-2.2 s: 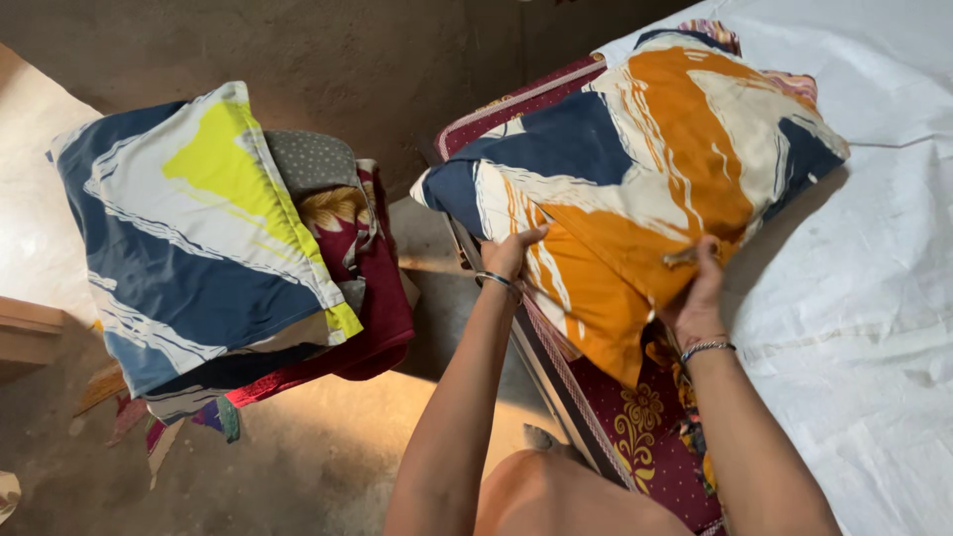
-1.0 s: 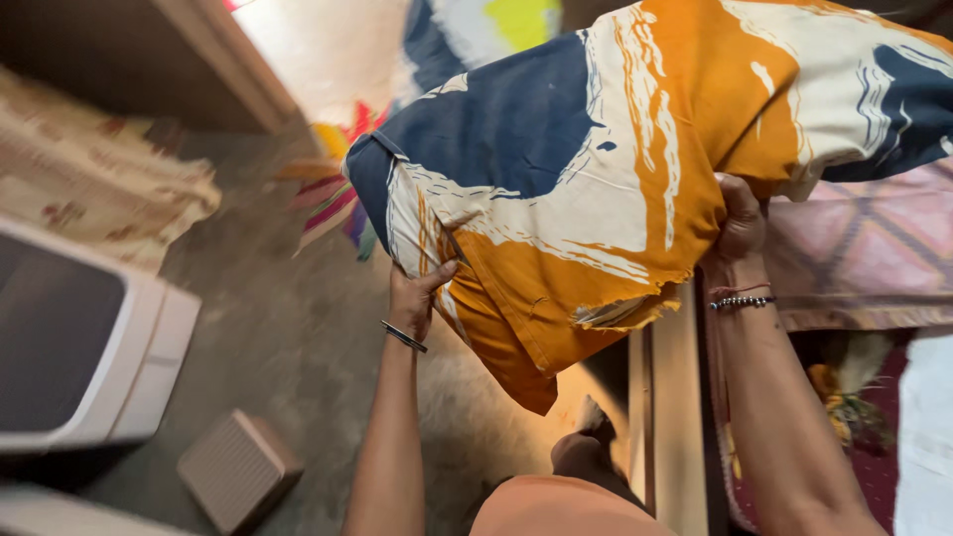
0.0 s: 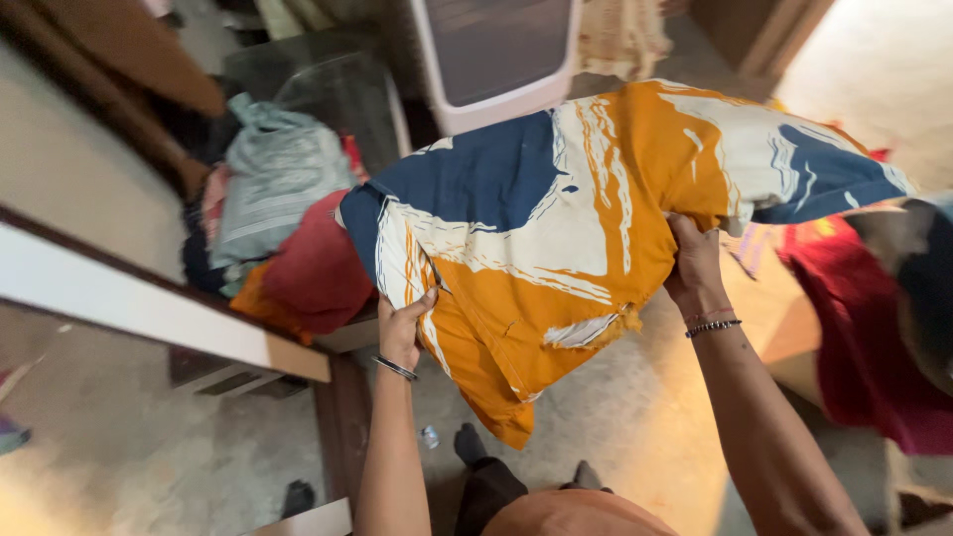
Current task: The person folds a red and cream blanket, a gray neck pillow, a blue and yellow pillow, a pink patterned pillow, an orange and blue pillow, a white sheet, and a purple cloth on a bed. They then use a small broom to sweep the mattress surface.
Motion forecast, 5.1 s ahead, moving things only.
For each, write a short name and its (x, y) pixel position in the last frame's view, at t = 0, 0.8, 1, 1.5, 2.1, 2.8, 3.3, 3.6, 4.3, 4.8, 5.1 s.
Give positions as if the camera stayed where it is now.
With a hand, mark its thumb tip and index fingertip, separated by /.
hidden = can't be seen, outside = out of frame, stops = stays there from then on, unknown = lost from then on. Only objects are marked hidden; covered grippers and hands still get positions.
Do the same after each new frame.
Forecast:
orange, blue and cream pillow: (581, 223) (262, 208) (275, 226) (264, 201) stops
left hand: (433, 291)/(412, 264) (323, 299)/(276, 307) (322, 306)/(309, 325) (340, 265)/(334, 271) (422, 192)/(429, 195) (662, 207)/(658, 228) (856, 381)/(833, 396) (951, 535)/outside outside outside outside
right hand: (666, 211)/(666, 191) (391, 230)/(385, 194) (381, 278)/(370, 255) (357, 256)/(350, 247) (427, 195)/(418, 189) (664, 224)/(661, 224) (857, 409)/(853, 404) outside outside outside outside

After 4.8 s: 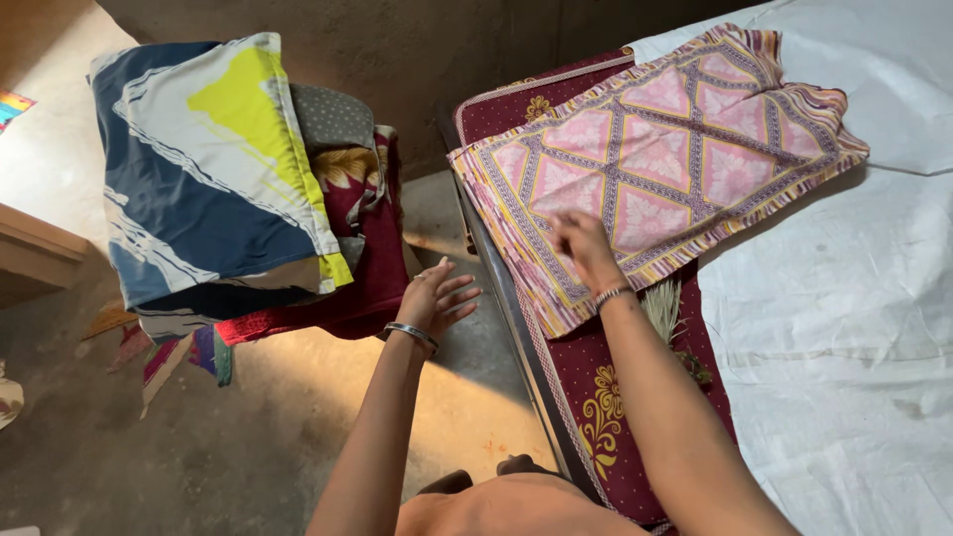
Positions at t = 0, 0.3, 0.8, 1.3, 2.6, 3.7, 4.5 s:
pink patterned pillow: (658, 171) (642, 165) (626, 144) (611, 220) (295, 376) outside outside
left hand: (447, 264)/(450, 264) (464, 263)/(472, 267) (448, 254)/(451, 267) (488, 271)/(476, 257) outside outside outside
right hand: (560, 224)/(560, 223) (573, 253)/(574, 257) (575, 224)/(566, 217) (682, 270)/(663, 273) (421, 276)/(416, 284) outside outside

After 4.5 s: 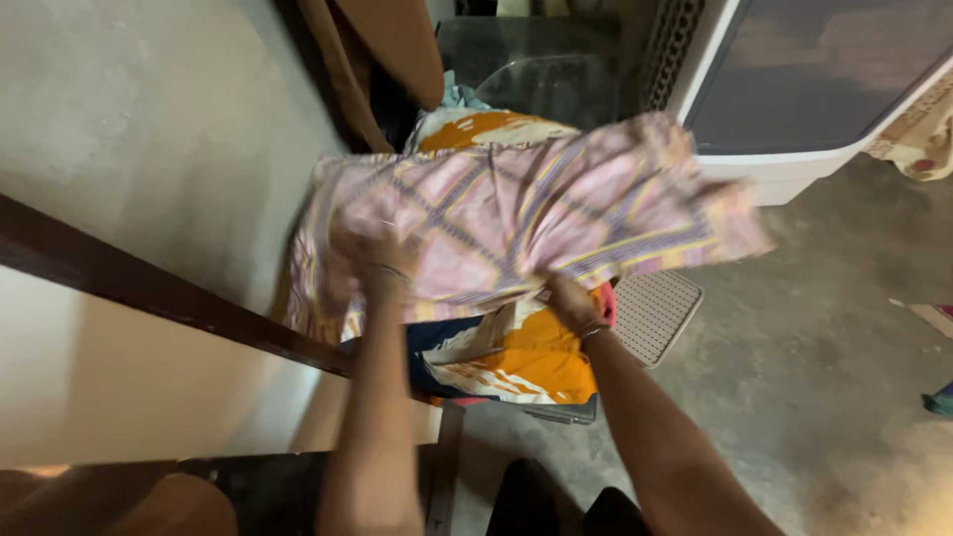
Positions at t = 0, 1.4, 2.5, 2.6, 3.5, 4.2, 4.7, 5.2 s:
left hand: (429, 236)/(377, 199) (665, 233)/(655, 223) outside outside outside outside unknown
right hand: (543, 274)/(539, 268) (665, 231)/(639, 255) outside outside outside outside outside unknown

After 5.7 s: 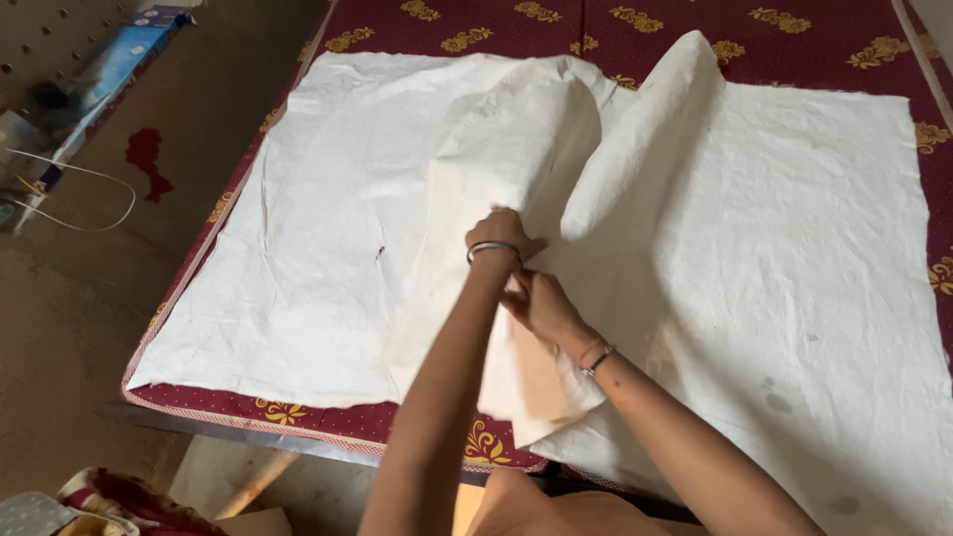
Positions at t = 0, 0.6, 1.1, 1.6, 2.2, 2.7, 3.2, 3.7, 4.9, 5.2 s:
white sheet: (573, 246) (591, 338) (576, 506) outside outside outside outside outside outside outside
left hand: (537, 234)/(494, 211) (431, 310)/(437, 294) outside outside outside unknown
right hand: (504, 297)/(513, 284) (511, 256)/(483, 267) (372, 525)/outside outside outside outside outside outside outside outside

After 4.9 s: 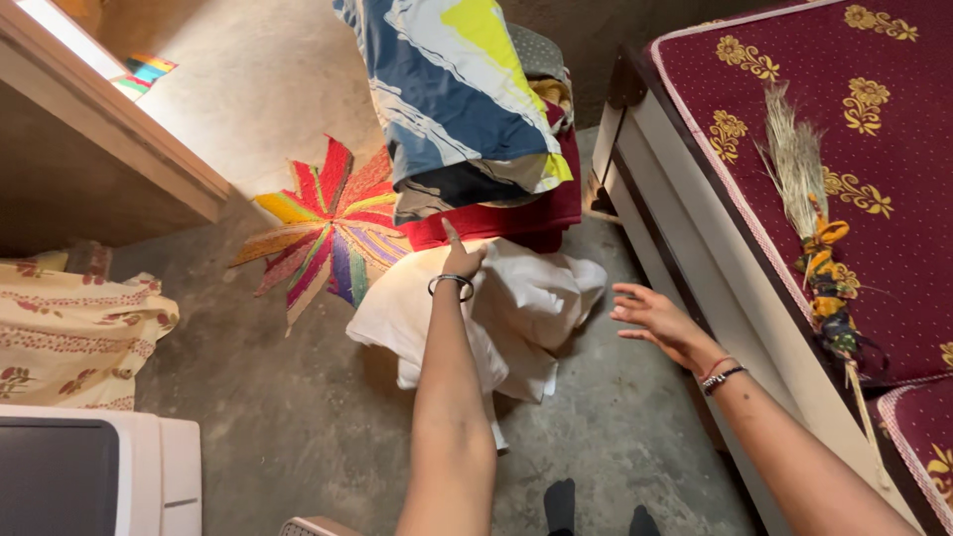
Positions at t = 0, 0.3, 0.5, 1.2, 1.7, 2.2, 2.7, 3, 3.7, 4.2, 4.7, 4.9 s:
purple floral cloth: hidden hidden hidden outside outside outside outside outside outside (909, 331) (755, 201) (732, 170)
left hand: (487, 247)/(436, 218) (512, 236)/(466, 214) (552, 210)/(527, 191) outside outside outside outside outside outside (788, 268)/(805, 264) (688, 191)/(701, 187) (657, 166)/(668, 161)
right hand: (618, 308)/(615, 288) (602, 297)/(597, 280) (620, 286)/(614, 271) outside outside outside outside outside outside outside/(945, 349) (804, 234)/(813, 197) (774, 199)/(778, 165)

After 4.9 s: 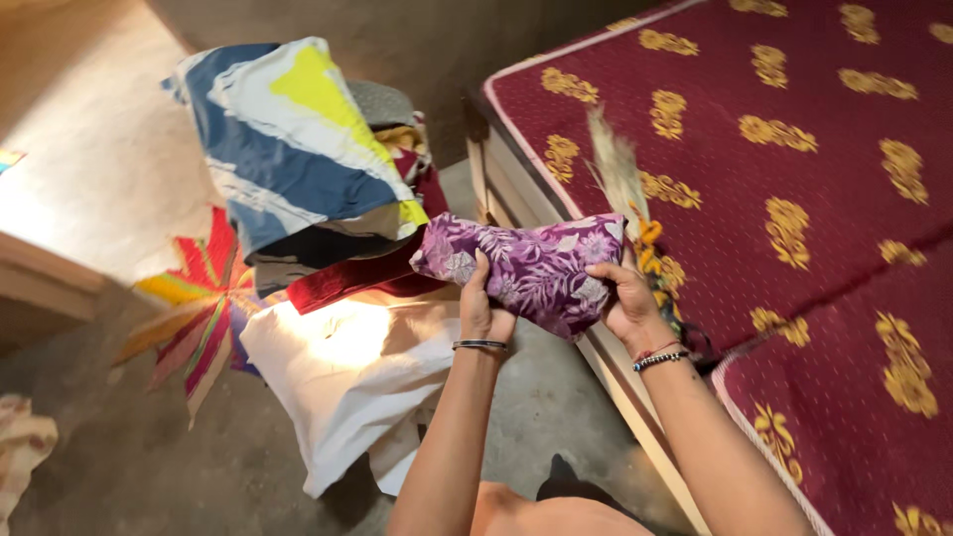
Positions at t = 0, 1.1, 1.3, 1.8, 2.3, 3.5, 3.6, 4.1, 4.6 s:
purple floral cloth: (524, 268) (265, 150) (272, 150) (272, 150) (272, 150) (272, 150) (272, 150) (272, 150) hidden
small straw broom: (640, 231) (640, 231) (640, 231) (640, 231) (640, 231) (657, 191) (672, 186) (835, 320) outside
left hand: (479, 252)/(494, 240) (264, 187)/(283, 194) (314, 197)/(328, 204) (470, 163)/(493, 166) (627, 218)/(643, 220) (625, 252)/(625, 262) (656, 261)/(654, 268) (810, 403)/(808, 407) outside/(891, 533)
right hand: (589, 268)/(592, 230) (368, 146)/(376, 134) (374, 152)/(375, 148) (433, 78)/(429, 76) (609, 134)/(605, 132) (665, 310)/(661, 321) (674, 332)/(668, 341) (794, 439)/(781, 433) outside

